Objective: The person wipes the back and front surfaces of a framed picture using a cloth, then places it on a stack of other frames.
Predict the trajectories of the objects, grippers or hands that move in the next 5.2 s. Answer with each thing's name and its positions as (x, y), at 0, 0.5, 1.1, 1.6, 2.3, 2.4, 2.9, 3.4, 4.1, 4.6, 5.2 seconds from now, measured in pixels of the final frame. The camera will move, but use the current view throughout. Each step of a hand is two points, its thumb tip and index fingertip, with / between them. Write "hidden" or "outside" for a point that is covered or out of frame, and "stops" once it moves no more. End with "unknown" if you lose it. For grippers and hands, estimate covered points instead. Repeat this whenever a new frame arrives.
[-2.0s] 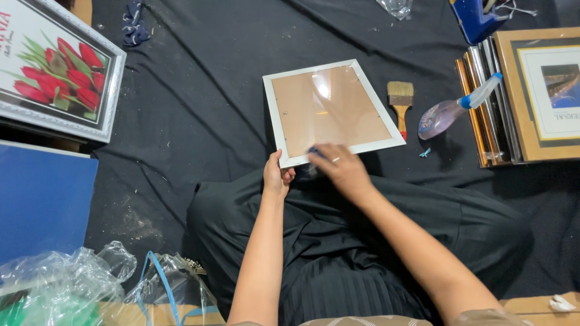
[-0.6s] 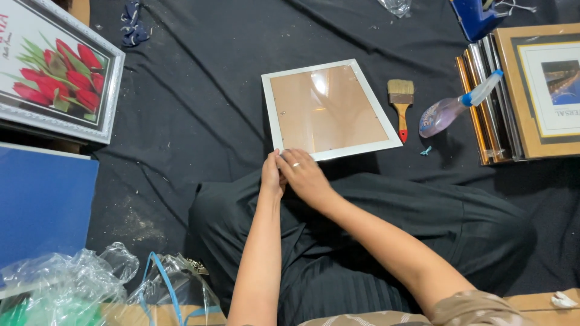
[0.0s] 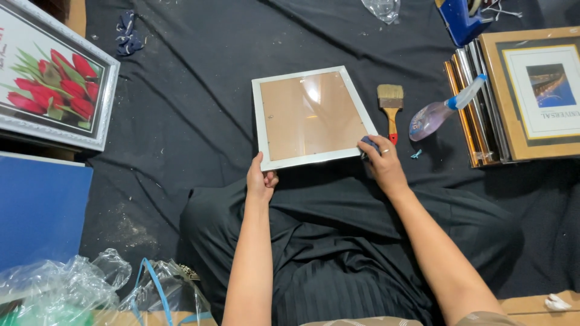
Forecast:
framed tulip picture with gold trim and brown backing: (311, 116) (297, 119) (285, 118) (330, 116) (333, 119) (332, 120) (327, 119) (323, 121) (320, 121) stops
dark blue patterned cloth: (368, 146) (344, 163) (370, 156) (379, 154) (369, 163) (368, 163) (353, 148) (324, 163) (342, 151) (289, 163) (375, 145)
left hand: (261, 151)/(267, 162) (336, 155)/(339, 161) (325, 157)/(314, 148) (313, 173)/(314, 160) (277, 153)/(281, 157) (275, 157)/(279, 157) (273, 154)/(280, 157) (267, 154)/(274, 159) (265, 152)/(271, 158) (262, 152)/(268, 158) (260, 150)/(266, 156)
right hand: (369, 156)/(361, 142) (346, 168)/(336, 161) (380, 147)/(370, 144) (401, 134)/(376, 136) (367, 143)/(370, 149) (367, 143)/(368, 149) (343, 153)/(351, 140) (333, 159)/(320, 149) (345, 155)/(336, 141) (287, 161)/(281, 153) (378, 146)/(371, 134)

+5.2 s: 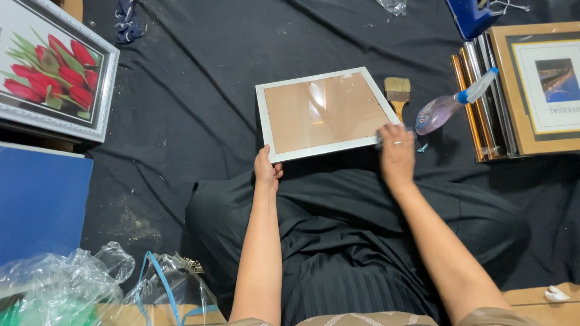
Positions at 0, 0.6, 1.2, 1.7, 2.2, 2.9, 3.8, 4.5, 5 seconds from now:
framed tulip picture with gold trim and brown backing: (326, 112) (324, 113) (323, 114) (324, 113) (326, 111) (326, 113) (313, 116) (303, 119) (345, 120)
dark blue patterned cloth: (384, 139) (375, 158) (307, 155) (305, 155) (322, 145) (305, 147) (366, 156) (391, 148) (391, 164)
left hand: (268, 142)/(273, 149) (263, 140)/(267, 148) (264, 143)/(269, 150) (264, 142)/(268, 149) (267, 143)/(272, 150) (267, 145)/(271, 151) (356, 148)/(355, 158) (356, 159)/(337, 146) (339, 178)/(341, 160)
right hand: (387, 140)/(381, 128) (383, 161)/(372, 148) (282, 164)/(284, 148) (294, 173)/(287, 153) (313, 152)/(303, 147) (294, 158)/(286, 151) (363, 164)/(362, 149) (398, 141)/(395, 130) (392, 136)/(383, 137)

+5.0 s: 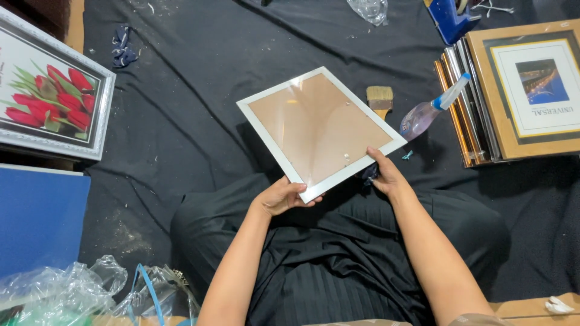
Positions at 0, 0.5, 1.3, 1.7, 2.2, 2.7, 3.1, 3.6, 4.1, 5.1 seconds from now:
framed tulip picture with gold trim and brown backing: (318, 131) (317, 129) (311, 127) (309, 127) (306, 125) (300, 123) (299, 123) (298, 124) (295, 124) (292, 127)
dark blue patterned cloth: (370, 172) (357, 175) (365, 153) (283, 181) (343, 155) (302, 163) (270, 169) (325, 154) (314, 159) (353, 155)
left hand: (309, 188)/(314, 171) (288, 167)/(289, 161) (269, 163)/(277, 167) (270, 163)/(278, 167) (265, 160)/(274, 169) (257, 154)/(266, 166) (254, 158)/(263, 165) (256, 154)/(263, 164) (250, 154)/(258, 164) (248, 154)/(257, 168)
right hand: (368, 144)/(362, 145) (352, 145)/(353, 156) (363, 145)/(367, 132) (258, 194)/(259, 171) (342, 156)/(340, 146) (301, 178)/(287, 171) (262, 180)/(249, 174) (323, 163)/(313, 155) (316, 162)/(302, 158) (359, 165)/(346, 152)

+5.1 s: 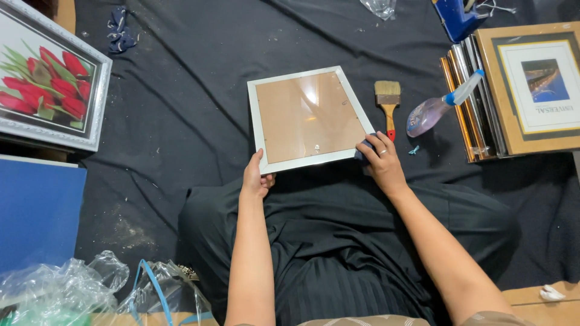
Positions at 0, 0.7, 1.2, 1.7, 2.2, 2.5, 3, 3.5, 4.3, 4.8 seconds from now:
framed tulip picture with gold trim and brown backing: (308, 119) (292, 123) (286, 120) (330, 119) (329, 118) (325, 119) (324, 120) (319, 120) (309, 121) (306, 119)
dark blue patterned cloth: (366, 149) (339, 173) (366, 159) (371, 147) (357, 155) (393, 146) (303, 180) (392, 116) (348, 134) (349, 119)
left hand: (262, 146)/(271, 160) (334, 153)/(342, 166) (331, 166)/(325, 159) (315, 172)/(321, 166) (270, 148)/(290, 161) (270, 151)/(285, 162) (276, 154)/(284, 161) (270, 152)/(277, 158) (274, 150)/(272, 154) (268, 143)/(257, 149)
right hand: (370, 159)/(360, 145) (338, 181)/(332, 168) (379, 147)/(364, 139) (383, 117)/(367, 117) (361, 126)/(359, 130) (419, 126)/(402, 126) (307, 162)/(304, 162) (386, 112)/(392, 107) (329, 140)/(328, 136) (349, 126)/(347, 111)

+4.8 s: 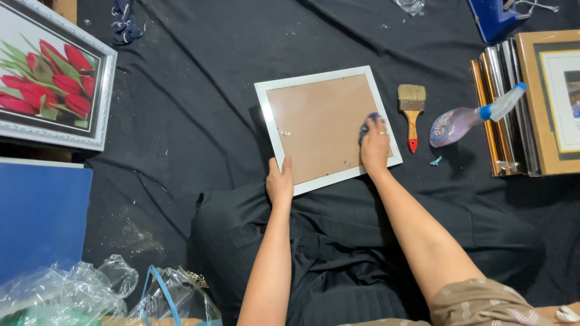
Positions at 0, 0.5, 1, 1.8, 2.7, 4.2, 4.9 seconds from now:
framed tulip picture with gold trim and brown backing: (328, 129) (328, 126) (328, 124) (326, 122) (330, 126) (375, 120) (327, 145)
dark blue patterned cloth: (371, 126) (337, 107) (304, 87) (376, 80) (325, 147) hidden (338, 148)
left hand: (287, 155)/(274, 158) (288, 154)/(273, 157) (291, 152)/(280, 160) (292, 151)/(283, 160) (279, 153)/(281, 164) (312, 172)/(303, 150) (287, 148)/(283, 150)
right hand: (370, 133)/(369, 118) (338, 116)/(332, 106) (311, 101)/(296, 93) (368, 90)/(366, 76) (322, 163)/(313, 153) (364, 119)/(366, 99) (339, 159)/(327, 153)

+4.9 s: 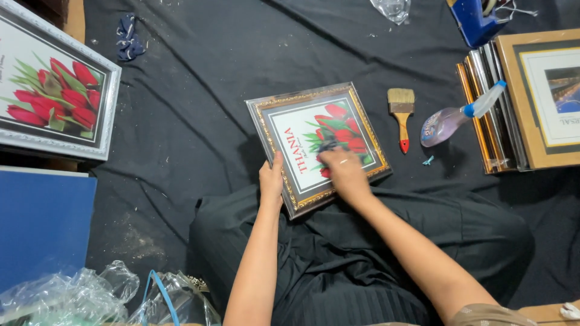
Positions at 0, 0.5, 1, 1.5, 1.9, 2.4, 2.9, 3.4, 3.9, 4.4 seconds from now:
framed tulip picture with gold trim and brown backing: (319, 147) (319, 145) (320, 144) (321, 141) (317, 136) (318, 139) (318, 139) (315, 136) (316, 136) (316, 130)
dark blue patterned cloth: (330, 149) (294, 160) (304, 132) (340, 107) (323, 91) (364, 111) (372, 144) (337, 117) (323, 99) (286, 129)
left hand: (280, 150)/(277, 153) (273, 150)/(275, 143) (264, 156)/(261, 147) (267, 152)/(262, 143) (268, 141)/(263, 131) (268, 146)/(264, 136) (269, 139)/(265, 130) (265, 139)/(263, 132) (265, 142)/(263, 136) (261, 134)/(264, 129)
right hand: (332, 160)/(319, 155) (297, 183)/(282, 166) (303, 145)/(294, 137) (339, 115)/(332, 108) (326, 107)/(315, 94) (359, 127)/(357, 110) (365, 155)/(364, 141) (339, 131)/(328, 121) (326, 105)/(322, 88) (289, 148)/(274, 135)

